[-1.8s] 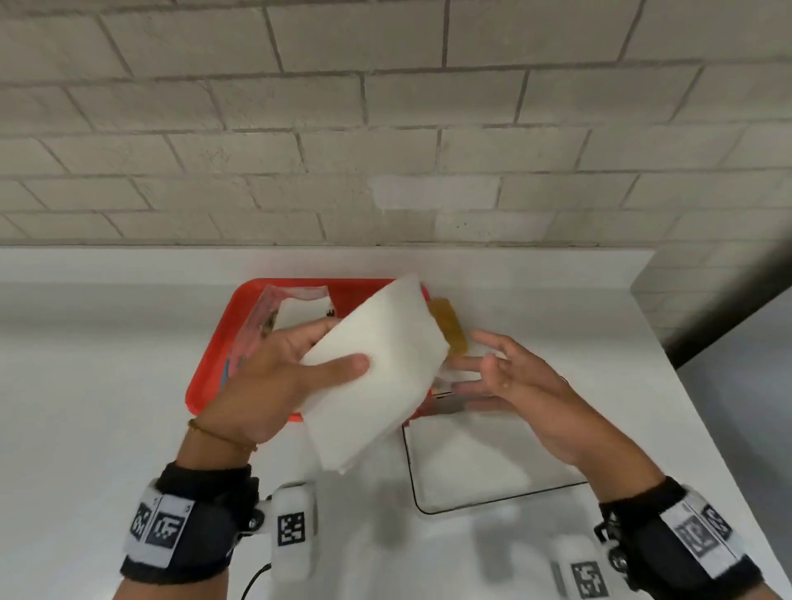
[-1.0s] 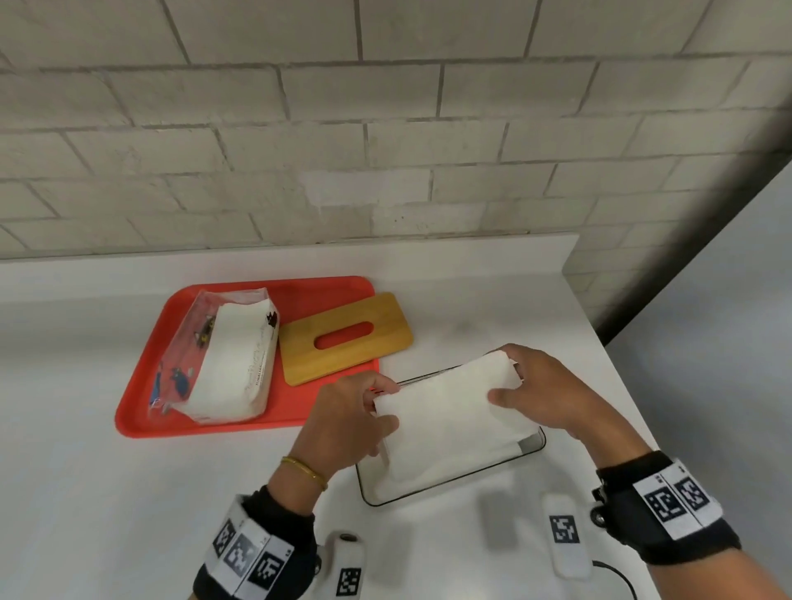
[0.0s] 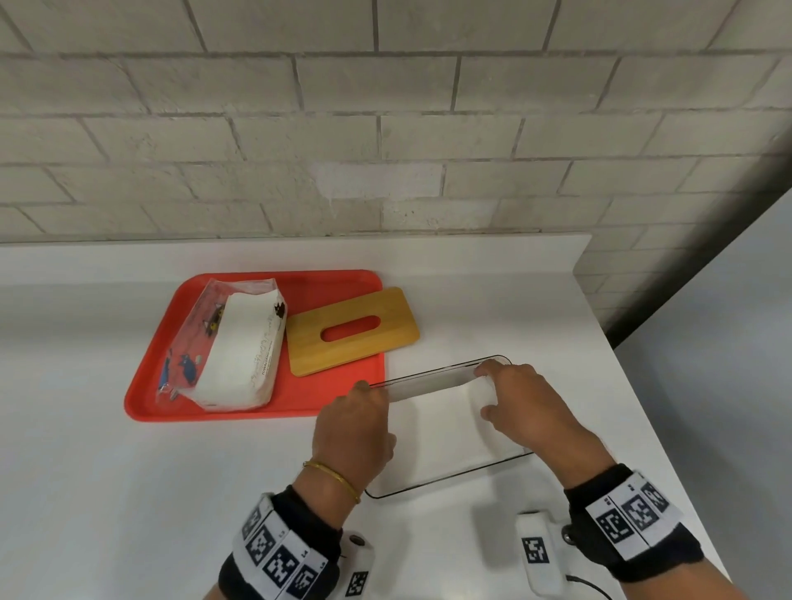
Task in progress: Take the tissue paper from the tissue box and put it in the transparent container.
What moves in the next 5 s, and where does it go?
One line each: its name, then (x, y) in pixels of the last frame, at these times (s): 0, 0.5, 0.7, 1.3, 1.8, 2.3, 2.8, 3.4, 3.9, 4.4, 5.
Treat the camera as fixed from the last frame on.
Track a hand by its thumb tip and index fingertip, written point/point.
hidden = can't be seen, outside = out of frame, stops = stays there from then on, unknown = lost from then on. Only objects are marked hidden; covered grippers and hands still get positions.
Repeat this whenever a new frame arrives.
stack of white tissues: hidden hidden hidden (247, 330) (233, 313) (450, 422) (450, 425) (440, 430) (432, 434) stops
stack of white tissues: hidden hidden hidden hidden hidden hidden hidden hidden hidden (247, 334) (266, 317)
left hand: (393, 422)/(387, 388) (417, 459)/(422, 420) (346, 358)/(350, 359) (256, 360)/(224, 349) (234, 305)/(229, 297) (421, 427)/(424, 391) (406, 405)/(402, 387) (413, 455)/(406, 422) (265, 338)/(267, 334) (254, 368)/(220, 362) (250, 329)/(235, 315)
right hand: (486, 405)/(477, 369) (479, 430)/(464, 396) (486, 383)/(482, 357) (500, 361)/(482, 362) (468, 350)/(475, 327) (485, 361)/(465, 360) (471, 373)/(466, 361) (471, 413)/(471, 388) (461, 383)/(464, 361) (412, 416)/(414, 376) (396, 399)/(406, 345)

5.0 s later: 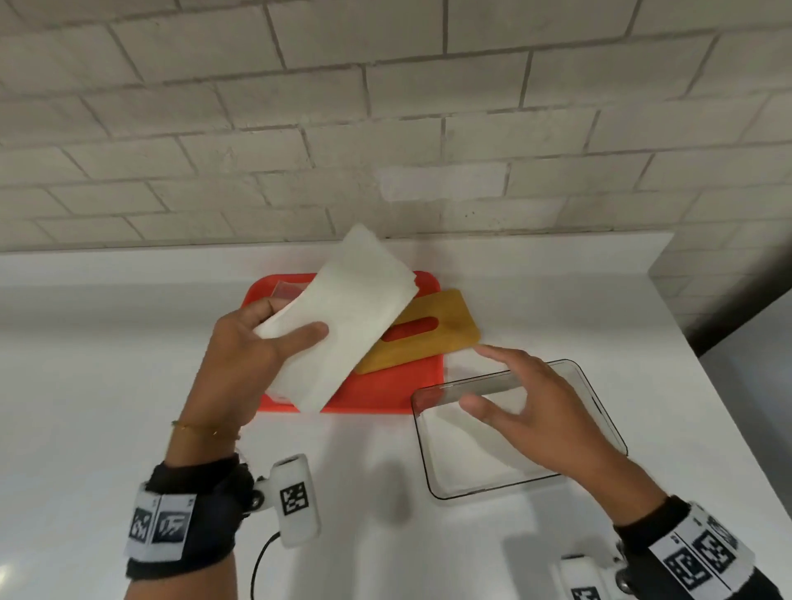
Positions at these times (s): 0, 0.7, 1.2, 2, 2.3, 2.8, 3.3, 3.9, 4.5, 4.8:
stack of white tissues: (340, 317) (539, 414) (534, 422) (519, 419) (517, 434) (521, 436) (497, 446) stops
stack of white tissues: hidden hidden hidden hidden hidden hidden hidden (316, 333) (274, 291) (460, 379)
left hand: (324, 327)/(311, 314) (495, 438)/(460, 362) (465, 441)/(455, 377) (459, 430)/(429, 377) (458, 441)/(428, 375) (487, 458)/(481, 413) (335, 331)/(340, 326) (319, 364)/(285, 353) (274, 299)/(259, 300) (423, 405)/(433, 374)
right hand: (464, 402)/(472, 348) (564, 429)/(569, 409) (559, 448)/(553, 391) (558, 404)/(557, 372) (552, 412)/(554, 386) (545, 420)/(539, 374) (510, 410)/(510, 372) (483, 415)/(481, 374) (484, 398)/(485, 361) (507, 421)/(484, 341)

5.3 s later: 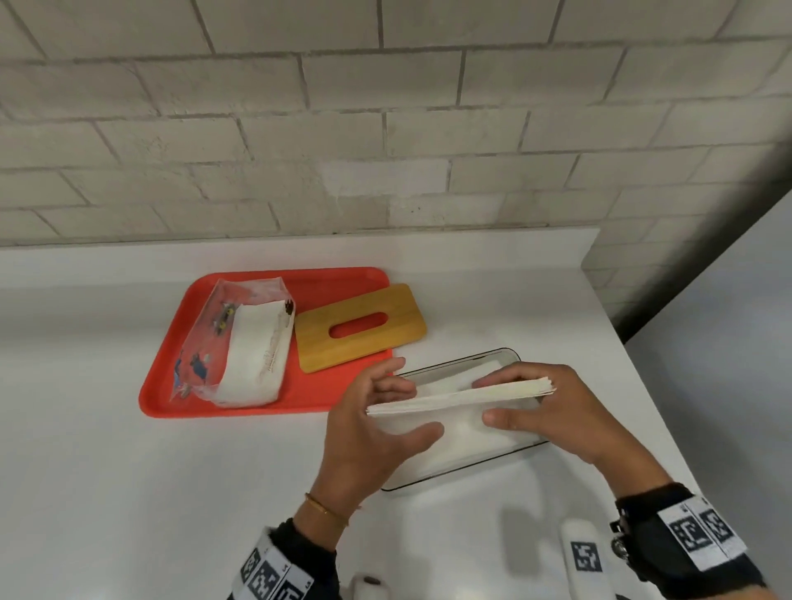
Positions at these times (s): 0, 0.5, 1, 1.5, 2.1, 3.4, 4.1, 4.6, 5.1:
stack of white tissues: (460, 402) (464, 403) (446, 412) (450, 419) (435, 422) (435, 422) (443, 419) stops
clear plastic tissue pack: (239, 344) (239, 344) (239, 344) (239, 344) (226, 336) (183, 304) (191, 319) stops
left hand: (439, 432)/(406, 368) (409, 426)/(415, 399) (398, 410)/(376, 386) (407, 427)/(374, 376) (295, 371)/(265, 331) (245, 319)/(224, 293) (426, 457)/(428, 430) (419, 445)/(412, 452) (426, 420)/(419, 427)
right hand: (484, 420)/(482, 388) (485, 415)/(489, 389) (484, 395)/(483, 383) (489, 403)/(502, 370) (441, 418)/(442, 391) (456, 460)/(439, 410) (482, 452)/(462, 416) (472, 447)/(467, 438) (466, 410)/(465, 410)

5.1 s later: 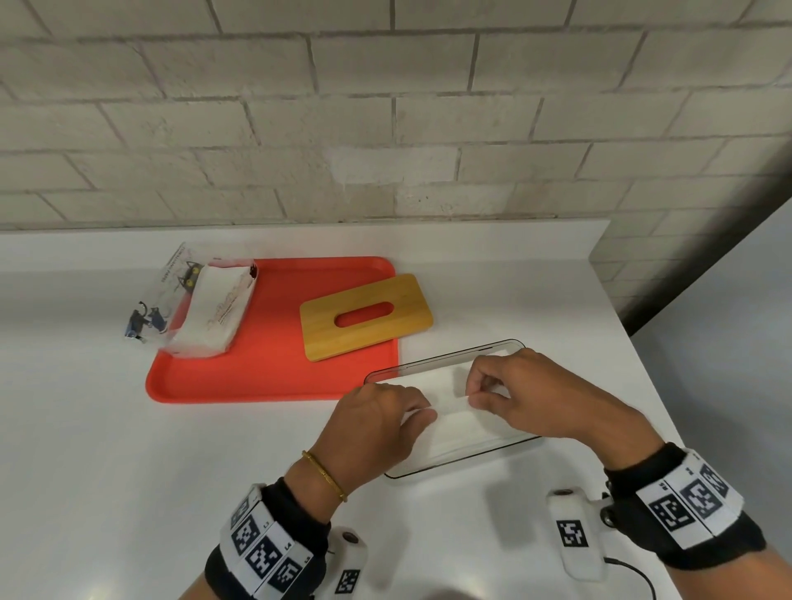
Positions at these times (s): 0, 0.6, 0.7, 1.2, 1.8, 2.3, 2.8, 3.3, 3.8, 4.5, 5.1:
left hand: (433, 410)/(425, 416) (413, 393)/(415, 390) (414, 390)/(416, 390) (446, 463)/(432, 426) (445, 457)/(431, 431) (449, 455)/(432, 440) (449, 447)/(435, 441) (435, 400)/(427, 409) (414, 403)/(412, 405) (390, 424)/(421, 412) (403, 444)/(409, 430)
right hand: (473, 400)/(472, 400) (490, 383)/(485, 374) (490, 381)/(485, 373) (497, 433)/(490, 415) (485, 445)/(469, 417) (486, 439)/(478, 428) (497, 424)/(489, 427) (482, 390)/(479, 391) (486, 386)/(481, 375) (496, 395)/(484, 393) (493, 404)/(492, 408)

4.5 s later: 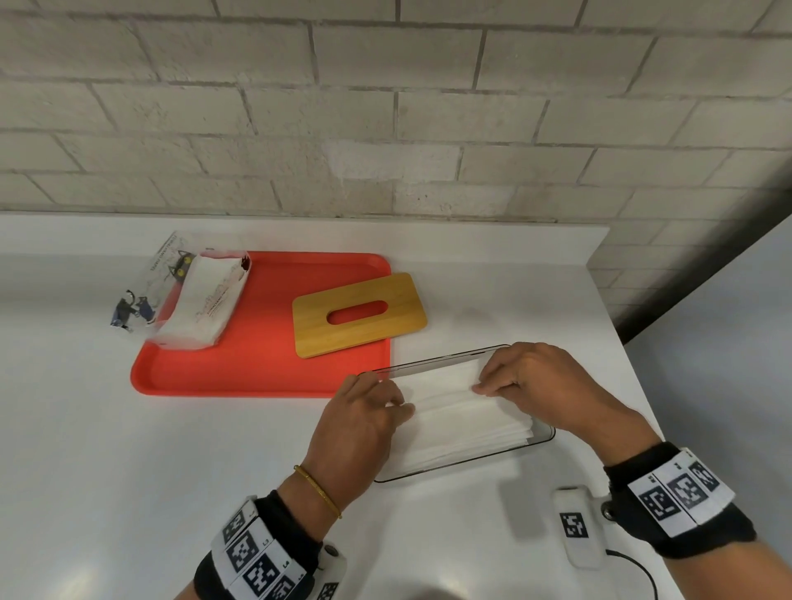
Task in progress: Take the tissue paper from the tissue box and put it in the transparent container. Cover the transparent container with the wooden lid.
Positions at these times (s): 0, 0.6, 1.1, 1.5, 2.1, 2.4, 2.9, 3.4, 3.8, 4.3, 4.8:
stack of white tissues: (453, 416) (441, 416) (430, 416) (467, 410) stops
wooden lid with slot: (359, 314) (359, 314) (359, 314) (359, 312) (364, 304) (472, 365) (468, 410) (462, 409) (462, 405) (461, 402) (466, 399)
left hand: (378, 426)/(410, 415) (390, 447)/(398, 433) (409, 433)/(401, 428) (347, 344)/(350, 292) (351, 355)/(333, 312) (429, 450)/(421, 370) (438, 480)/(429, 396) (434, 479)/(424, 392) (436, 477)/(419, 383) (440, 468)/(417, 363) (458, 469)/(451, 413)
right hand: (487, 401)/(475, 398) (484, 409)/(482, 413) (455, 422)/(437, 413) (433, 466)/(435, 417) (439, 471)/(438, 418) (443, 485)/(442, 427) (448, 485)/(456, 416) (450, 482)/(459, 414) (450, 478)/(458, 415) (451, 471)/(457, 408) (451, 468)/(453, 410)

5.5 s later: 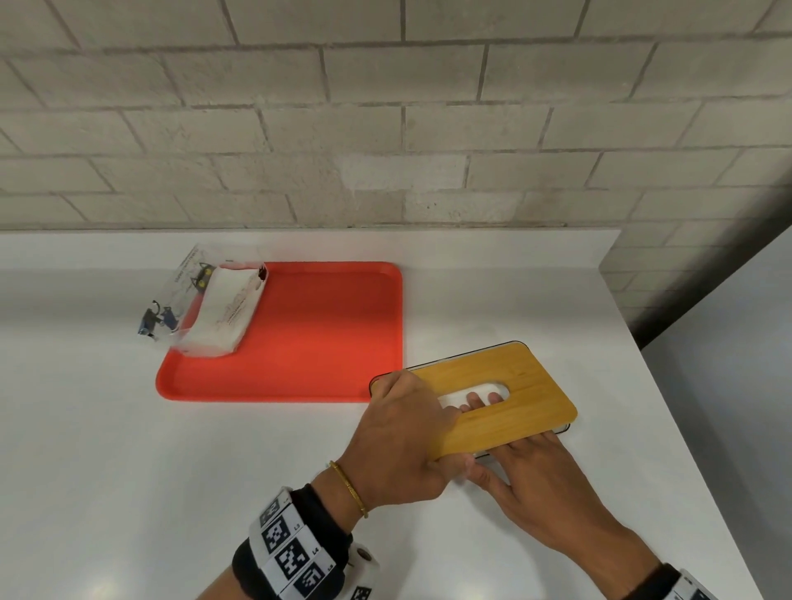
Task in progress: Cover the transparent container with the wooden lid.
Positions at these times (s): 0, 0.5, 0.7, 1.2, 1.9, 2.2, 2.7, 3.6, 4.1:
stack of white tissues: (470, 397) (470, 397) (470, 397) (470, 397) (470, 397) (470, 397) (469, 398) (467, 419) (467, 423)
wooden lid with slot: (471, 402) (471, 402) (470, 401) (471, 401) (471, 399) (469, 400) (469, 402) (468, 422) (468, 425)
transparent rectangular container: (469, 416) (469, 416) (469, 416) (469, 416) (469, 416) (469, 416) (470, 413) (469, 434) (468, 436)
left hand: (472, 461)/(458, 420) (469, 460)/(458, 420) (470, 461)/(458, 418) (471, 468)/(458, 415) (469, 464)/(449, 418) (468, 465)/(447, 422) (472, 477)/(450, 374) (414, 489)/(420, 360) (414, 469)/(410, 367)
right hand: (466, 467)/(467, 417) (466, 467)/(471, 426) (467, 468)/(469, 427) (470, 470)/(467, 421) (499, 467)/(494, 445) (525, 443)/(536, 442) (526, 446)/(505, 334) (551, 475)/(506, 359) (551, 487)/(517, 366)

